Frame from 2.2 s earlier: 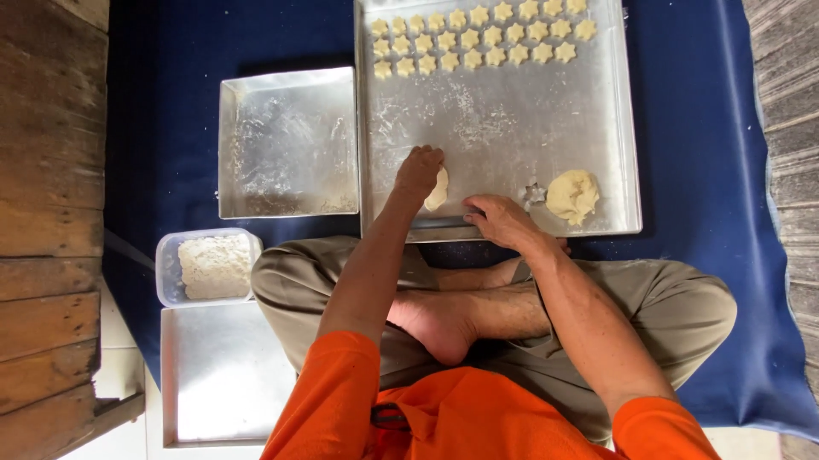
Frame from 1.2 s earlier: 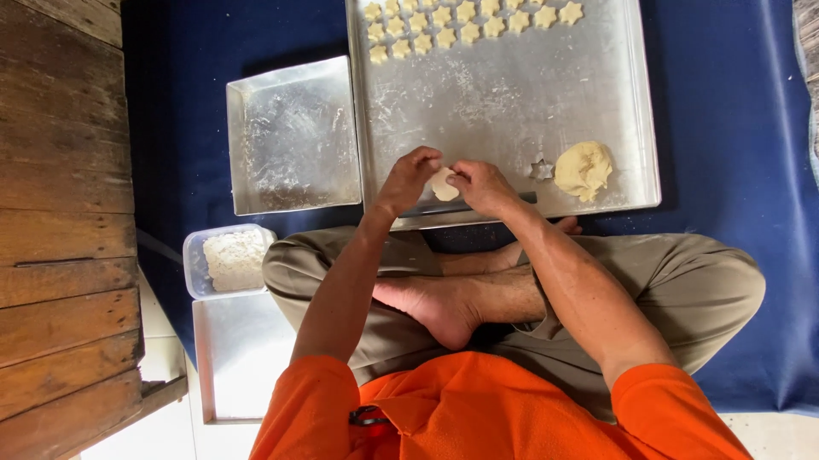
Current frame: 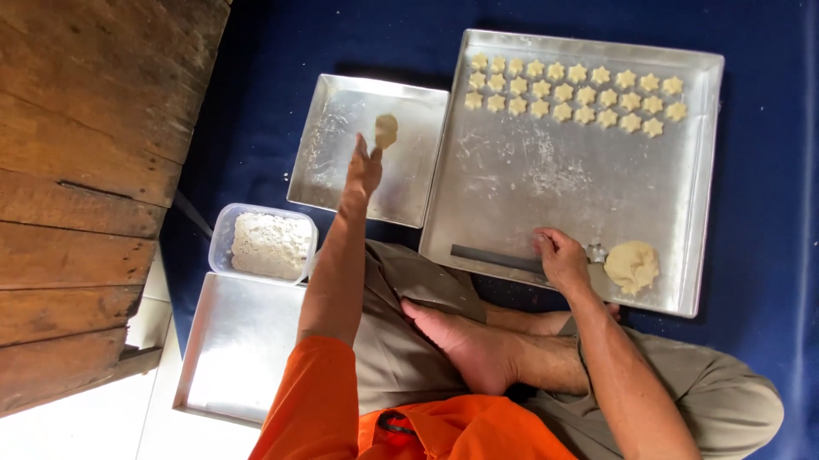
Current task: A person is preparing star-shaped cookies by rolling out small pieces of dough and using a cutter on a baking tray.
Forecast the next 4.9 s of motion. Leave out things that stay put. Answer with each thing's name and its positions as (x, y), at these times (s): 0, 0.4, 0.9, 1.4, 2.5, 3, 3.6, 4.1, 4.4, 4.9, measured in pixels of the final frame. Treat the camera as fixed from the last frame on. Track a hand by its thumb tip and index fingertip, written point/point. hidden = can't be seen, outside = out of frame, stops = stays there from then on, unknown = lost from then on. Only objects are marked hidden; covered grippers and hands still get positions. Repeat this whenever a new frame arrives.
metal star cookie cutter: (595, 253) (591, 252) (587, 250) (415, 118) (371, 112) (379, 116) (376, 116) (365, 111) (372, 111) (379, 114)
left hand: (379, 147)/(359, 134) (419, 209)/(410, 187) (414, 199)/(407, 187) (415, 177)/(399, 166) (427, 174)/(423, 158) (427, 169)/(422, 158) (419, 164)/(411, 153) (410, 151)/(412, 150) (418, 161)/(415, 145) (420, 159)/(413, 142)
right hand: (541, 240)/(535, 233) (580, 238)/(575, 228) (586, 261)/(593, 235) (414, 136)/(417, 105) (375, 124)/(374, 106) (380, 126)/(379, 110) (376, 117)/(378, 113) (371, 111)/(378, 107) (378, 122)/(378, 105) (382, 123)/(381, 107)

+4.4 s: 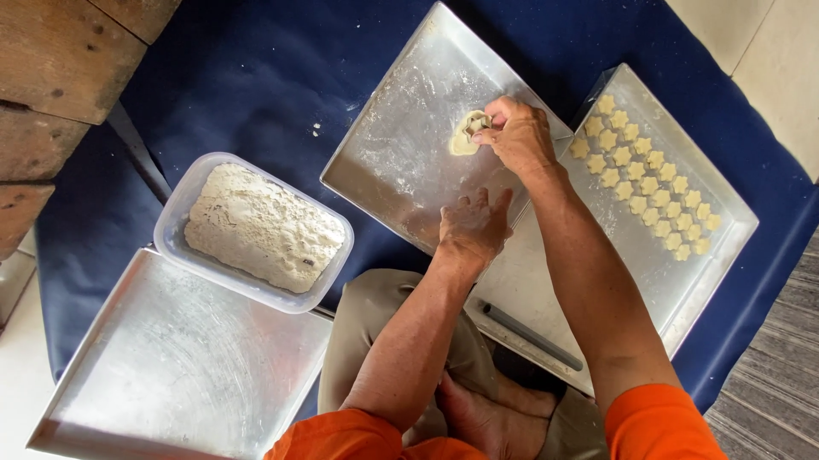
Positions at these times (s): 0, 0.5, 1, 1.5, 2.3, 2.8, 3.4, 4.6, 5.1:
small flattened dough piece: (466, 135) (466, 135) (466, 135) (460, 118) (455, 122) (453, 122) (479, 122) (406, 206) (401, 205)
metal star cookie cutter: (477, 125) (475, 126) (475, 126) (465, 118) (461, 125) (459, 129) (462, 129) (458, 123) (458, 133)
left hand: (503, 229)/(504, 203) (506, 229)/(501, 195) (509, 234)/(508, 197) (448, 145)/(440, 128) (459, 165)/(464, 171) (459, 160)/(449, 146) (459, 154)/(453, 126) (448, 197)/(453, 179) (444, 195)/(448, 180)
right hand: (472, 140)/(483, 116) (470, 136)/(478, 113) (472, 133)/(477, 116) (465, 125)/(465, 107) (469, 136)/(459, 120) (475, 130)/(454, 114) (489, 137)/(488, 146) (453, 138)/(457, 107) (450, 147)/(461, 120)

